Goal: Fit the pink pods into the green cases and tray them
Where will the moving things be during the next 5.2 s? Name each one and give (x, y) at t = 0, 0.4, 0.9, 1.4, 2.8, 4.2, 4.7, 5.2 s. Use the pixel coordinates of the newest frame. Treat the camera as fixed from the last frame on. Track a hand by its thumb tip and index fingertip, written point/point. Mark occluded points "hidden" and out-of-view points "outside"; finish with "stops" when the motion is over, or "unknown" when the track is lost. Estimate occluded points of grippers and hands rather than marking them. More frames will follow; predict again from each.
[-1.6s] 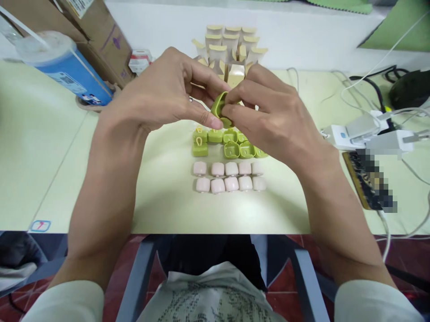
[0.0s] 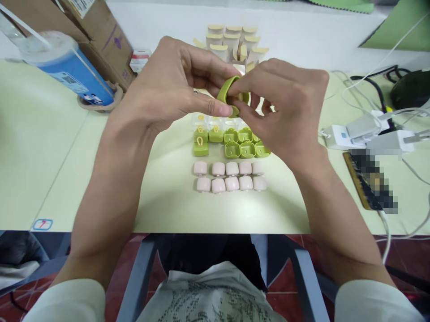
green case: (230, 95) (225, 91) (225, 92) (225, 99) (236, 107) (216, 148) (216, 147) (217, 144)
small yellow loop: hidden hidden hidden hidden (225, 98) (215, 144) (216, 141) (218, 137)
left hand: (240, 120)/(245, 80) (236, 117)/(241, 77) (237, 119)/(238, 80) (239, 128)/(239, 87) (237, 94)/(224, 100) (198, 157)/(200, 141) (201, 154)/(206, 142) (202, 155)/(203, 142)
right hand: (246, 96)/(226, 105) (237, 92)/(220, 105) (229, 96)/(225, 117) (239, 93)/(222, 113) (215, 101)/(232, 99) (216, 152)/(210, 146) (219, 146)/(211, 142) (220, 142)/(213, 138)

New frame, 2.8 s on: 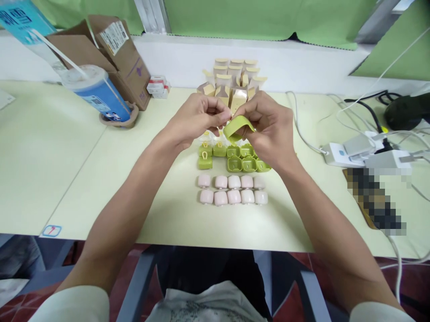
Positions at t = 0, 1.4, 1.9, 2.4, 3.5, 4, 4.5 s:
green case: (238, 128) (219, 162) stops
green case: (233, 152) hidden hidden hidden hidden (233, 152) (263, 140)
green case: (234, 165) (234, 165) (234, 165) (234, 165) (234, 165) (236, 166) (265, 159)
small yellow loop: (228, 120) (219, 157) (220, 155) stops
left hand: (239, 116)/(228, 120) (202, 169)/(205, 154) (205, 167)/(210, 156) (206, 168)/(208, 155) (202, 161)/(204, 147) (200, 142)/(200, 129) (222, 154)/(223, 143)
right hand: (220, 124)/(235, 121) (219, 165)/(214, 160) (222, 160)/(215, 156) (223, 156)/(216, 152) (224, 156)/(219, 148) (244, 153)/(237, 160) (273, 147)/(269, 156)

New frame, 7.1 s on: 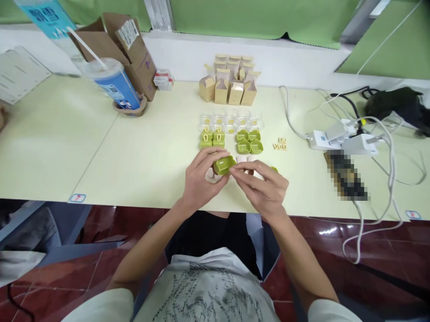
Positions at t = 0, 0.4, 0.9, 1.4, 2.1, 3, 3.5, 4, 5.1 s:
green case: (224, 165) (226, 168) (226, 172) (236, 126) (249, 76) (239, 86) (240, 97) (235, 105) (234, 131)
small yellow loop: (232, 170) hidden hidden hidden hidden (236, 89) (232, 91) (232, 97) (233, 123)
left hand: (227, 168)/(233, 156) (228, 169)/(236, 159) (226, 169)/(235, 160) (238, 128)/(252, 115) (245, 88)/(257, 62) (238, 92)/(237, 91) (238, 89)/(226, 88) (242, 100)/(231, 96) (214, 125)/(210, 120)
right hand: (237, 173)/(222, 176) (229, 169)/(217, 173) (230, 167)/(222, 170) (243, 127)/(232, 129) (251, 75)/(250, 81) (243, 85)/(245, 91) (232, 98)/(246, 90) unknown

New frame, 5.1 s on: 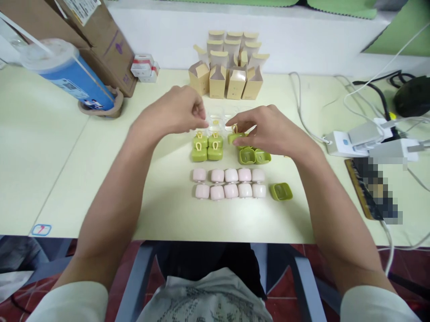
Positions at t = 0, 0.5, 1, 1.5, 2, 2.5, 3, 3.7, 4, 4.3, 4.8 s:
green case: (281, 191) (281, 191) (281, 191) (281, 191) hidden hidden hidden (215, 137) (225, 151) (230, 158) (232, 166)
small yellow loop: hidden hidden hidden hidden hidden hidden (293, 149) (272, 143) (246, 153) (235, 162) hidden
left hand: (209, 131)/(204, 125) (193, 149)/(193, 123) (198, 154)/(200, 132) (178, 129)/(184, 107) (283, 188)/(289, 198) (290, 207)/(289, 206) (276, 207)/(289, 207) (223, 153)/(212, 124) (229, 164)/(229, 140) (233, 173)/(235, 143) (241, 183)/(235, 148)
right hand: (234, 142)/(226, 129) (231, 145)/(223, 134) (232, 144)/(224, 136) (253, 129)/(252, 133) (285, 157)/(284, 151) (289, 150)/(282, 147) (290, 152)/(282, 150) (276, 139)/(272, 136) (245, 154)/(243, 152) (239, 164)/(236, 169) (237, 169)/(234, 175)

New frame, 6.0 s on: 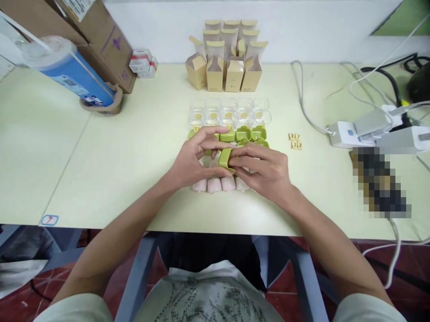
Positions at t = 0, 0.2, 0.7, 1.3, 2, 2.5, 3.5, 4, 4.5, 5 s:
green case: (226, 159) (227, 159) (226, 154) (227, 154) (237, 151) (234, 159) (227, 148) stops
small yellow loop: hidden hidden hidden (228, 156) (229, 144) (224, 150) (225, 142) stops
left hand: (234, 183)/(229, 135) (235, 183)/(230, 138) (234, 178)/(224, 133) (231, 179)/(223, 129) (227, 151)/(223, 132) (233, 150)/(223, 147) (197, 146)/(194, 126) (198, 149)/(196, 130) (195, 153)/(193, 133) (197, 133)/(190, 119)
right hand: (231, 162)/(226, 171) (230, 163)/(227, 173) (233, 156)/(230, 155) (232, 158)/(233, 150) (232, 151)/(238, 143) (225, 156)/(229, 153) (227, 154)/(227, 147) (228, 151)/(226, 151) (236, 146)/(228, 147) (248, 140)/(243, 138)

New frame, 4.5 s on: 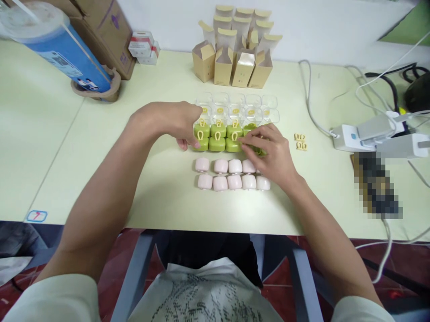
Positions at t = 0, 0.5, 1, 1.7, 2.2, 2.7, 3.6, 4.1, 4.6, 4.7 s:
green case: (250, 130) (250, 132) (290, 147) (279, 168) (279, 168) (279, 161) (243, 96) (240, 112) (237, 123) (240, 117)
green case: (253, 149) (252, 148) (296, 167) (283, 186) stops
small yellow loop: hidden hidden hidden (306, 147) (315, 133) (287, 155) (280, 83) (243, 110) hidden hidden
left hand: (200, 150)/(198, 128) (204, 129)/(196, 113) (202, 117)/(197, 89) (221, 89)/(212, 79) (220, 68)/(218, 68) (230, 67)/(225, 80) (249, 118)/(251, 81) (242, 134)/(254, 98) (249, 138)/(247, 125) (257, 123)/(250, 125)
right hand: (244, 144)/(236, 144) (255, 138)/(250, 136) (296, 154)/(291, 156) (309, 147)/(305, 142) (307, 136)/(315, 130) (285, 154)/(289, 156) (273, 80)/(280, 85) (248, 109)/(238, 127) (234, 125)/(242, 143) (234, 122)/(239, 133)

